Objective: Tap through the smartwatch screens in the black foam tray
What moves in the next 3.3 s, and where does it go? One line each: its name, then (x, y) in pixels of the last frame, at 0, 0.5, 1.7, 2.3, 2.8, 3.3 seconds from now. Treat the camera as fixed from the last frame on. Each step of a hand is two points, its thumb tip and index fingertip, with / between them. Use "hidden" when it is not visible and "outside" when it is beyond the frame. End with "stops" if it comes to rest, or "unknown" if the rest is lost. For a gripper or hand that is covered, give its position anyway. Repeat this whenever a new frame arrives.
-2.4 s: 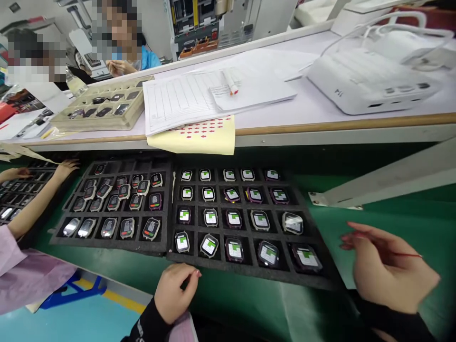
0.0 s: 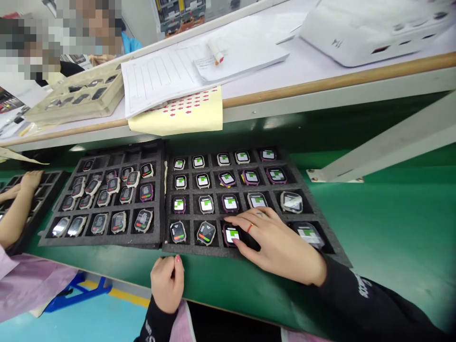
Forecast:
left hand: (176, 257)/(179, 275) (177, 255)/(182, 270) (255, 281)/(247, 300) (298, 280)/(291, 295) (304, 288)/(292, 299) (301, 296)/(287, 305)
right hand: (236, 235)/(225, 220) (247, 246)/(226, 235) (343, 241)/(314, 225) (351, 245)/(323, 237) (374, 242)/(341, 238) (348, 231)/(319, 222)

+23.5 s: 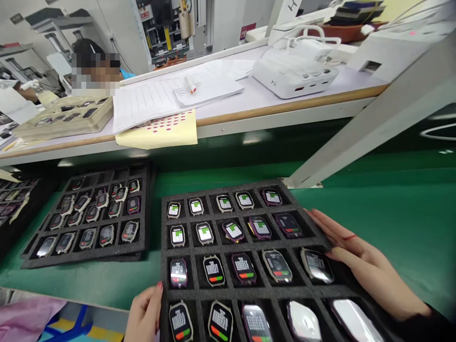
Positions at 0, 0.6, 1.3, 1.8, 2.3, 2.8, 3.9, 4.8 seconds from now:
left hand: (160, 278)/(157, 308) (164, 233)/(165, 224) (172, 220)/(164, 206) (174, 218)/(166, 204) (176, 219)/(166, 204) (175, 220)/(167, 204) (176, 232)/(169, 209) (174, 227)/(169, 210)
right hand: (318, 241)/(311, 209) (297, 201)/(281, 186) (300, 213)/(274, 206) (295, 233)/(269, 221) (291, 231)/(266, 218) (256, 238)/(231, 229) (216, 236)/(199, 232) (206, 213)/(196, 212)

